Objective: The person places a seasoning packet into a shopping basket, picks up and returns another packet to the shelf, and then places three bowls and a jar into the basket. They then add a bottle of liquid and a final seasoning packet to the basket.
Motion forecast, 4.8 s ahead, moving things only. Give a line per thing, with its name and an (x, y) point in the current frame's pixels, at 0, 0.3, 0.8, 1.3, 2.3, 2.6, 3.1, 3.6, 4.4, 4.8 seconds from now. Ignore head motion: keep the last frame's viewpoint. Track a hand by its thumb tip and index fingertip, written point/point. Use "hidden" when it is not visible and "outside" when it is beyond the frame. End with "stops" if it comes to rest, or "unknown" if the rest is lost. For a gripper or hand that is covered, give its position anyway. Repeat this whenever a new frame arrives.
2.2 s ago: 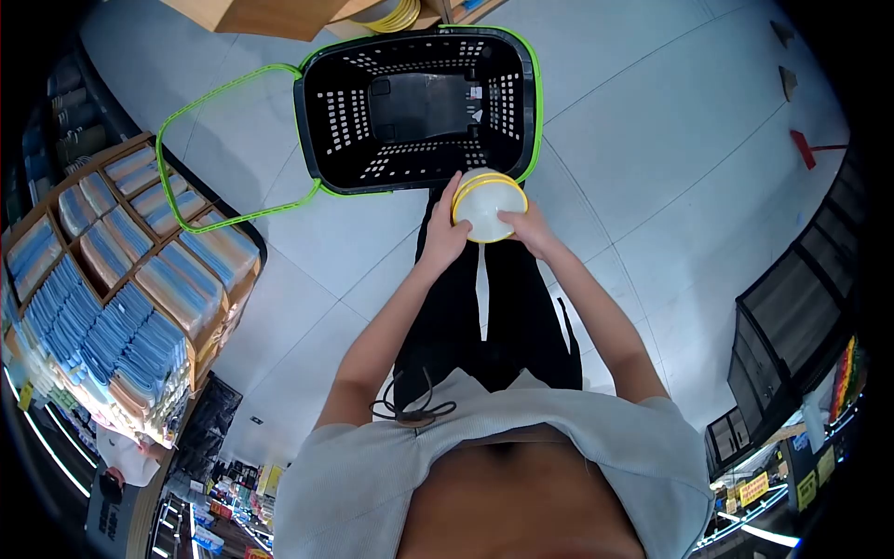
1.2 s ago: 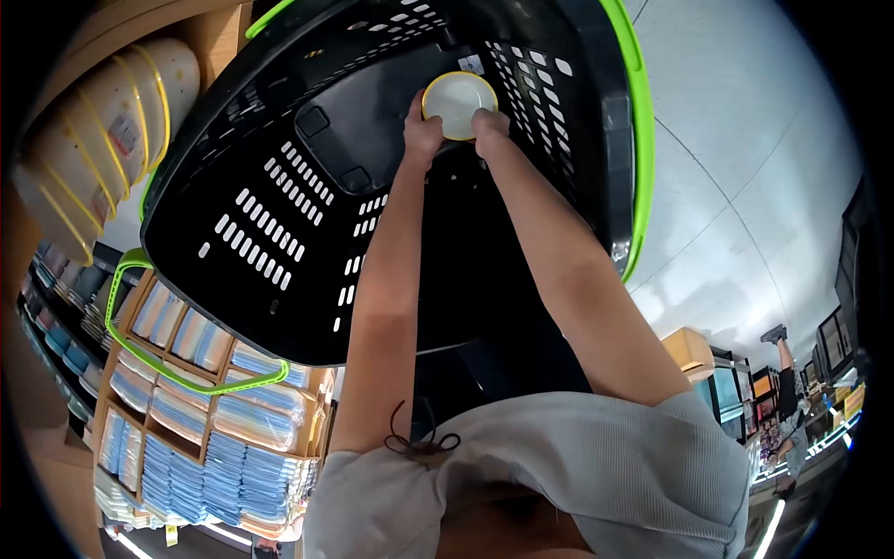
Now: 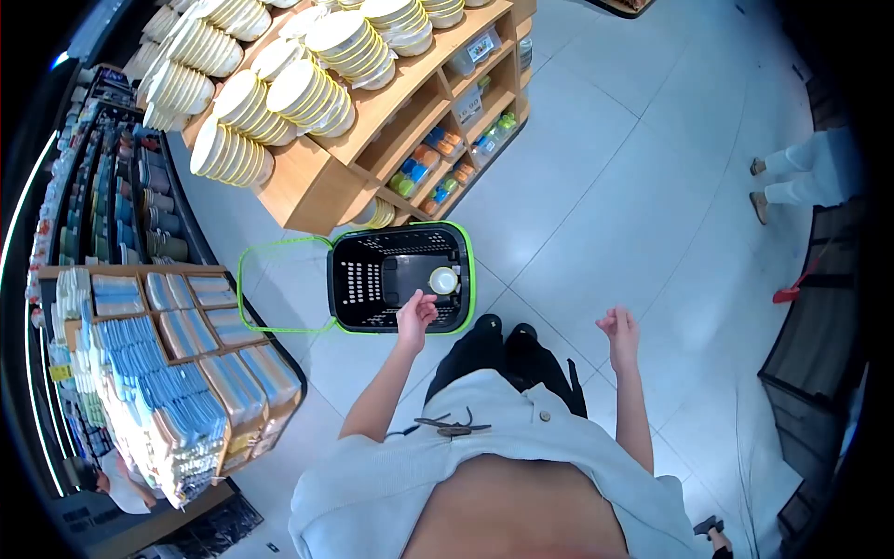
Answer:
stack of three lemon-patterned bowls: hidden (451, 6) (451, 6) (451, 6) (469, 18) (488, 30) (522, 15) (586, 38) (583, 159) (529, 249)
left hand: (418, 292)/(433, 298) (452, 263)/(466, 268) (512, 64)/(521, 68) (494, 20)/(506, 26) outside/(479, 1) outside/(486, 8) outside (603, 0)/(599, 6) (607, 143)/(603, 192) (529, 265)/(518, 316)
right hand: (620, 307)/(611, 311) (616, 258)/(617, 256) (656, 108)/(655, 120) outside outside outside outside (573, 15)/(546, 21) (589, 127)/(536, 131) (522, 225)/(450, 243)

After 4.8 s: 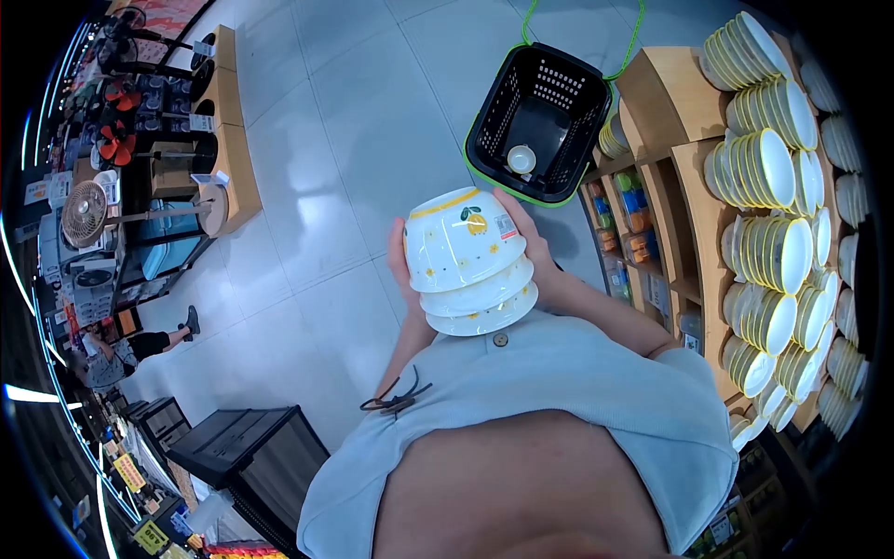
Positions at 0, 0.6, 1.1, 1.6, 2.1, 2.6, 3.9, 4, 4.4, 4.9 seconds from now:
stack of three lemon-patterned bowls: (469, 261) (470, 86) (529, 62) (493, 57) (453, 79) (432, 94) (486, 93) (487, 104) (474, 111) (501, 104)
left hand: (434, 256)/(396, 219) (452, 88)/(455, 43) (498, 63)/(524, 32) (470, 39)/(515, 35) (434, 78)/(500, 45) (414, 91)/(488, 49) (466, 75)/(520, 51) (471, 79)/(520, 67) (466, 89)/(495, 88) (497, 89)/(506, 99)
right hand: (482, 271)/(502, 190) (453, 110)/(527, 88) (525, 80)/(566, 78) (479, 70)/(510, 85) (434, 85)/(497, 122) (432, 104)/(489, 143) (465, 111)/(508, 130) (468, 116)/(503, 129) (462, 119)/(484, 129) (488, 107)/(500, 124)

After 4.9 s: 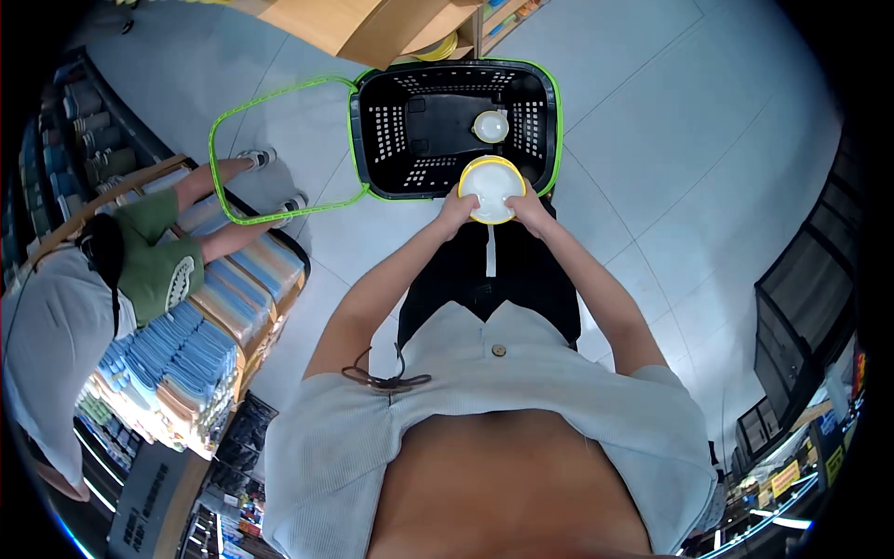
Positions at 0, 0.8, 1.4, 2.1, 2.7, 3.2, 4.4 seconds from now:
stack of three lemon-patterned bowls: (492, 189) (487, 133) (488, 128) (492, 125) (490, 127) (473, 126) (478, 107)
left hand: (478, 203)/(476, 184) (478, 139)/(470, 130) (482, 132)/(475, 124) (473, 151)/(470, 148) (478, 131)/(474, 128) (465, 136)/(459, 128) (471, 113)/(462, 108)
right hand: (505, 202)/(509, 178) (497, 140)/(512, 133) (492, 136)/(505, 139) (496, 134)/(508, 139) (500, 135)/(512, 128) (487, 132)/(498, 123) (483, 114)/(500, 109)

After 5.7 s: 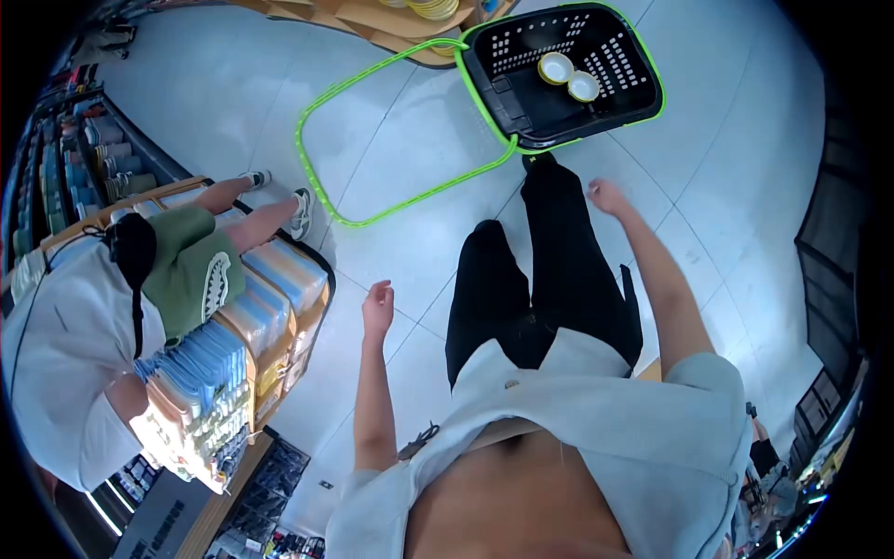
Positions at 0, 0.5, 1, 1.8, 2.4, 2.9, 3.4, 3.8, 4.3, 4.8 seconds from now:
black shopping basket with green handle: (562, 78) (562, 78) (657, 51) (726, 39) (751, 25) hidden hidden hidden hidden hidden
left hand: (391, 289)/(389, 281) (397, 242)/(384, 224) (453, 149)/(458, 142) (748, 165)/(736, 148) (792, 139)/(775, 134) unknown
right hand: (588, 193)/(590, 188) (631, 320)/(633, 324) (649, 262)/(647, 256) (760, 184)/(746, 175) (816, 158)/(808, 154) unknown

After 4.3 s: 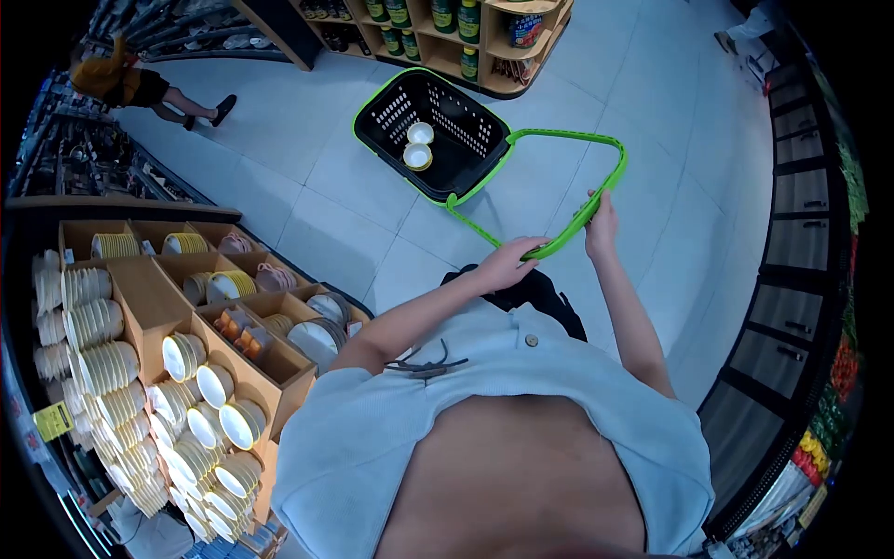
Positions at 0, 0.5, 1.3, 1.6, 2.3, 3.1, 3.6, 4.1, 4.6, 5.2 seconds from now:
black shopping basket with green handle: (432, 137) (461, 100) (403, 90) (410, 88) stops
left hand: (537, 263)/(549, 239) (585, 205)/(596, 182) (314, 119)/(322, 113) (304, 71)/(311, 69) (271, 35)/(278, 35) (256, 18)/(261, 18) outside outside outside outside
right hand: (606, 193)/(588, 197) (639, 135)/(628, 143) (566, 139)/(573, 149) (475, 120)/(481, 131) (307, 15)/(315, 15) (298, 10)/(301, 13) outside outside outside outside

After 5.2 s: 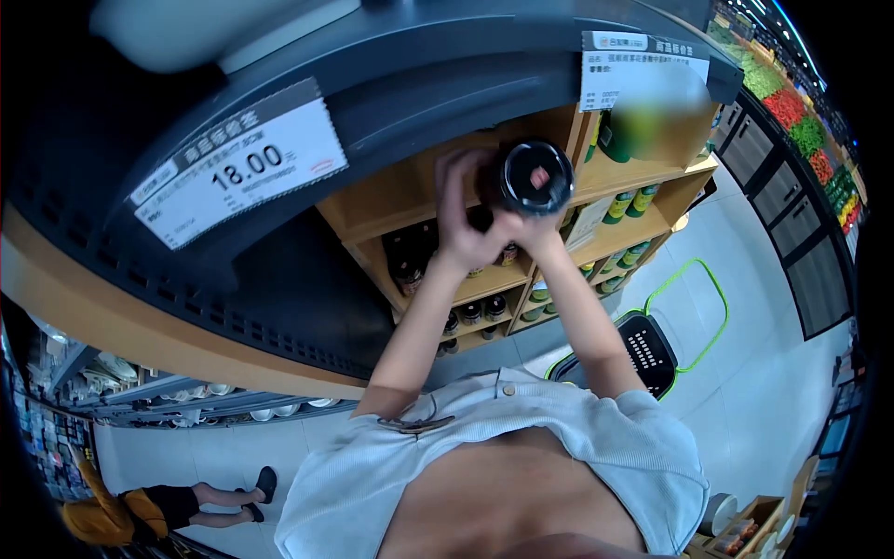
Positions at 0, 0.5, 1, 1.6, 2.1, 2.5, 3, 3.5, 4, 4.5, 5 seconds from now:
sauce jar with black lid: (527, 182) (611, 321) (714, 423) (726, 485) (674, 549) outside outside outside (739, 557) (783, 475) (793, 414)
left hand: (521, 217)/(482, 155) (645, 391)/(645, 272) (732, 473)/(755, 391) (738, 523)/(760, 466) outside/(709, 539) outside outside outside outside/(755, 553) (789, 489)/(802, 457) (801, 425)/(806, 398)
right hand: (483, 209)/(526, 152) (619, 385)/(587, 296) (704, 470)/(712, 409) (714, 521)/(720, 470) outside/(671, 522) outside outside outside outside/(743, 547) (775, 489)/(778, 468) (793, 427)/(788, 409)

